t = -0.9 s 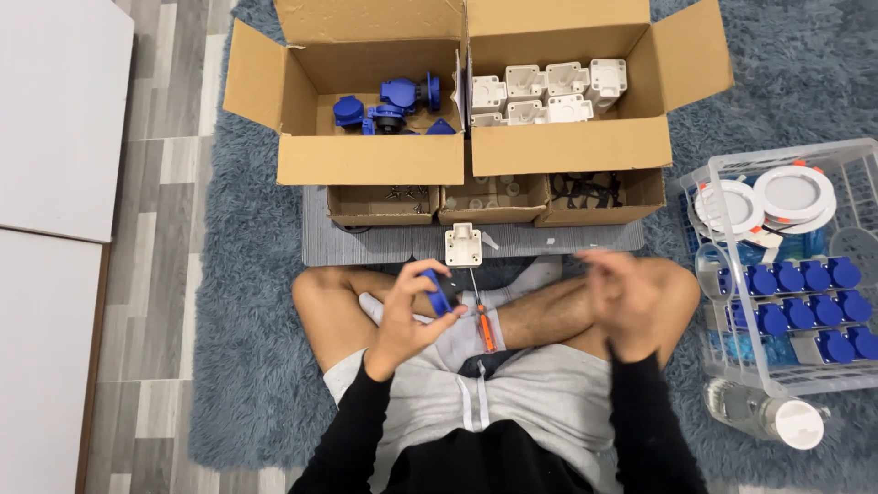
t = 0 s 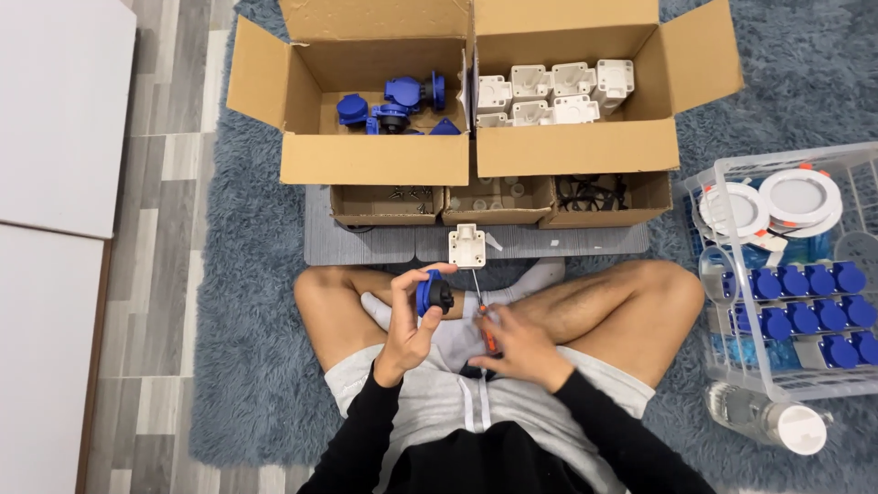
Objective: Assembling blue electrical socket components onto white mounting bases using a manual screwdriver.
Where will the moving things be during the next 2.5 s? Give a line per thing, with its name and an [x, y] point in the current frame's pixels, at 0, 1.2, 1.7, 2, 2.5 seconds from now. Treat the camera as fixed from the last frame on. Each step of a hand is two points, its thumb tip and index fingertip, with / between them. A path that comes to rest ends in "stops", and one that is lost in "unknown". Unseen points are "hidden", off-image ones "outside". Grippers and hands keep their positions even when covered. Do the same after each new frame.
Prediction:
orange-handled screwdriver: [484, 314] [560, 330] [534, 324] stops
left hand: [438, 304]/[430, 280] [461, 304]/[431, 268] [462, 300]/[446, 276] [461, 304]/[447, 281] [460, 305]/[447, 290]
right hand: [473, 363]/[477, 323] [571, 347]/[576, 322] [554, 340]/[560, 320] stops

